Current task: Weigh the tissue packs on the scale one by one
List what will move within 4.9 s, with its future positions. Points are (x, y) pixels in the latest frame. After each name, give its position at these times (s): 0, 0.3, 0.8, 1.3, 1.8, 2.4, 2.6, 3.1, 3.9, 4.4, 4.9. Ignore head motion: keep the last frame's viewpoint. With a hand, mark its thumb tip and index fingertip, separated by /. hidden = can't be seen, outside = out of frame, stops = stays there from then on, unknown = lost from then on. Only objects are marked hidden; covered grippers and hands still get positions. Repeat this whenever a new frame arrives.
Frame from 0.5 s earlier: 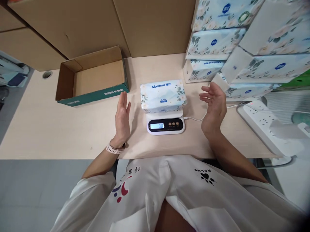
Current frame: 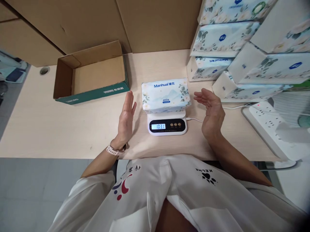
left hand: (123, 112)/(130, 92) (123, 113)/(131, 93) (124, 112)/(133, 92) (122, 112)/(132, 92) (122, 111)/(132, 93) (123, 112)/(132, 93) (123, 112)/(133, 93) (124, 113)/(133, 94) (126, 111)/(134, 93) (125, 109)/(133, 92) (128, 109)/(133, 91)
right hand: (216, 105)/(201, 91) (214, 107)/(198, 93) (216, 105)/(197, 93) (219, 105)/(201, 92) (219, 105)/(201, 92) (216, 105)/(199, 92) (216, 105)/(198, 93) (213, 106)/(197, 93) (205, 107)/(190, 91) (200, 107)/(186, 92) (196, 108)/(186, 90)

